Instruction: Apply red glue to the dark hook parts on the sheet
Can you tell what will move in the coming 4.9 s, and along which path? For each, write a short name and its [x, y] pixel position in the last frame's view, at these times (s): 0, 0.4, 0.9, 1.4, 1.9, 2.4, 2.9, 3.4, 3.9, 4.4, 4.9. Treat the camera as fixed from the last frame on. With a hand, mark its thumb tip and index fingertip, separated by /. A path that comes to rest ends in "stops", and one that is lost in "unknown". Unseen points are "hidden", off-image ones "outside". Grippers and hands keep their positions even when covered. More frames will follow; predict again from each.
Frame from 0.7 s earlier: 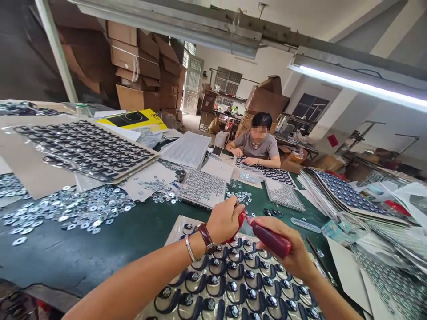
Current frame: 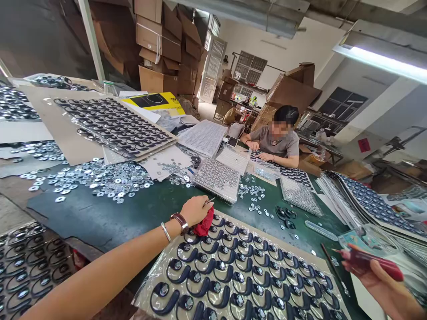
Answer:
red glue squeeze bottle: [372, 265] [310, 257] [270, 210] [226, 185] [219, 194] stops
red cloth rag: [204, 223] [189, 217] [170, 210] [150, 202] stops
metal tweezers: [209, 202] [207, 203] [204, 205] [201, 206] [202, 207] [201, 208] [201, 208] [201, 206] [201, 206] [200, 202] [197, 200]
right hand: [365, 254]/[348, 244] [309, 252]/[297, 246] [272, 202]/[263, 207] [222, 180]/[219, 188] [209, 196]/[210, 196] [208, 197]/[210, 196] [209, 196]/[211, 195] [212, 195]/[214, 195] [211, 194]/[213, 195] [213, 194]/[213, 196] [210, 197]/[211, 197]

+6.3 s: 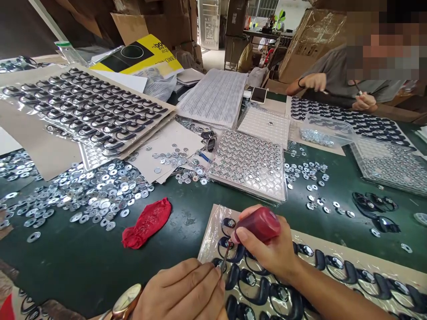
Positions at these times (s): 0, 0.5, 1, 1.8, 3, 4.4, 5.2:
red glue squeeze bottle: [258, 226] [259, 223] [264, 223] [262, 224] [271, 227] [253, 245] [309, 218]
metal tweezers: [223, 262] [224, 262] [225, 261] [220, 256] [209, 283] [211, 298] [205, 309]
left hand: outside/[226, 290] [219, 312]/[226, 289] [217, 307]/[225, 285] [205, 280]/[218, 272] outside/[212, 303] outside outside
right hand: [238, 233]/[240, 224] [239, 228]/[242, 221] [244, 225]/[247, 222] [243, 226]/[245, 225] [249, 236]/[249, 233] [232, 252]/[234, 243] [296, 226]/[293, 215]

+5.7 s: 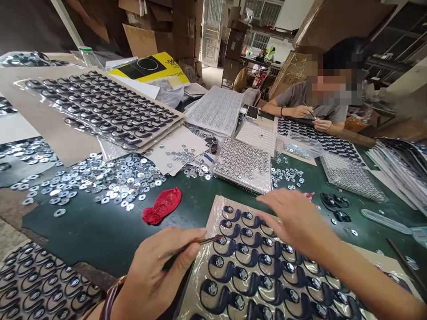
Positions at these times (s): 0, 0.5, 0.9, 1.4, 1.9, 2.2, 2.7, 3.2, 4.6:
metal tweezers: [192, 246] [210, 220] [214, 229] [219, 217] [248, 212] [249, 217] [249, 226] [247, 210] [205, 262]
left hand: [194, 246]/[206, 235] [213, 245]/[219, 248] [216, 251]/[221, 257] [223, 237]/[225, 241] [227, 259]/[225, 245] [228, 259]/[225, 243] [225, 256]/[226, 241] [222, 252]/[224, 241] [212, 264]/[224, 246]
right hand: [263, 215]/[257, 203] [221, 247]/[218, 248] [226, 254]/[215, 262] [234, 241]/[227, 225] [245, 212]/[243, 219] [243, 220]/[238, 220] [243, 230]/[236, 225] [250, 207]/[243, 211] [284, 196]/[287, 188]

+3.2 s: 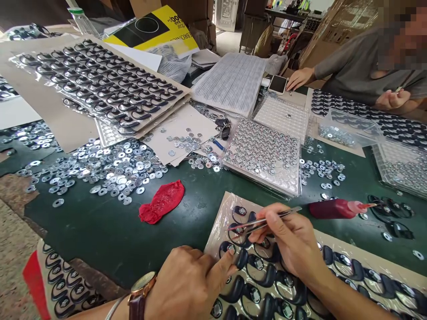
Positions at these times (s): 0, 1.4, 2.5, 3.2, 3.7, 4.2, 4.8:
red glue squeeze bottle: [336, 209] [361, 214] [271, 231] [270, 230] [275, 231] [272, 231] [273, 235]
metal tweezers: [266, 220] [203, 295] [232, 258] [231, 259] [231, 258] [230, 259] [190, 284]
left hand: [229, 268]/[231, 253] [213, 298]/[231, 275] [227, 297]/[238, 275] [224, 290]/[237, 272] [223, 288]/[237, 271] [224, 287]/[237, 272] [214, 269]/[229, 265]
right hand: [271, 217]/[260, 221] [326, 208]/[333, 198] [248, 238]/[250, 228] [247, 237]/[250, 228] [251, 236]/[254, 229] [251, 237]/[253, 230] [250, 242]/[250, 232]

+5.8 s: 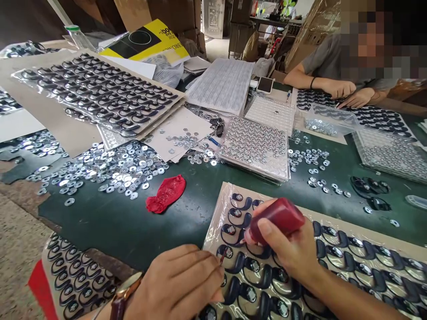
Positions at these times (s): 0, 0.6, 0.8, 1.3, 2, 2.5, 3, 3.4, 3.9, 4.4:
red glue squeeze bottle: [275, 220] [257, 237] [258, 234] [263, 232] [261, 231] [261, 233] [258, 264] [266, 266] [254, 270] [258, 267]
metal tweezers: [220, 261] [222, 266] [222, 266] [223, 264] [223, 262] [192, 295] [185, 254] [211, 306] [212, 307] [214, 303]
left hand: [216, 292]/[228, 275] [219, 304]/[228, 287] [218, 305]/[227, 285] [215, 304]/[226, 287] [218, 293]/[228, 281] [213, 280]/[226, 273] [210, 257]/[221, 260] outside outside outside
right hand: [257, 224]/[256, 219] [238, 245]/[240, 232] [241, 241]/[242, 228] [244, 237]/[247, 226] [243, 235]/[244, 231] [242, 240]/[242, 234] [229, 283]/[239, 248] [243, 274]/[248, 255] [232, 283]/[235, 261] [237, 274]/[241, 257]

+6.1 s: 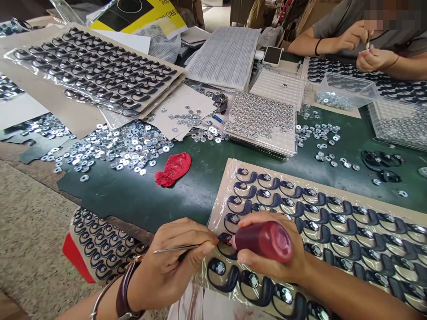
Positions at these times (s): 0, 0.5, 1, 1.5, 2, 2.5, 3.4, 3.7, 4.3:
red glue squeeze bottle: [262, 241] [266, 221] [275, 217] [252, 260] [254, 254] [258, 253] [258, 256] [255, 266] [257, 259]
metal tweezers: [185, 247] [182, 267] outside [208, 298] [209, 294] [210, 294] outside [160, 315] [209, 295]
left hand: [209, 248]/[221, 248] [208, 257]/[221, 255] [202, 313]/[214, 294] outside outside/[213, 317] outside/[213, 315] outside/[213, 310] [193, 298]/[209, 296] outside/[213, 315]
right hand: [238, 253]/[243, 228] [245, 226]/[249, 220] [252, 235]/[252, 221] [229, 271]/[232, 250] [232, 262]/[235, 250] [236, 255]/[239, 249] [235, 263]/[238, 256] [231, 277]/[234, 261] [236, 269]/[238, 251]

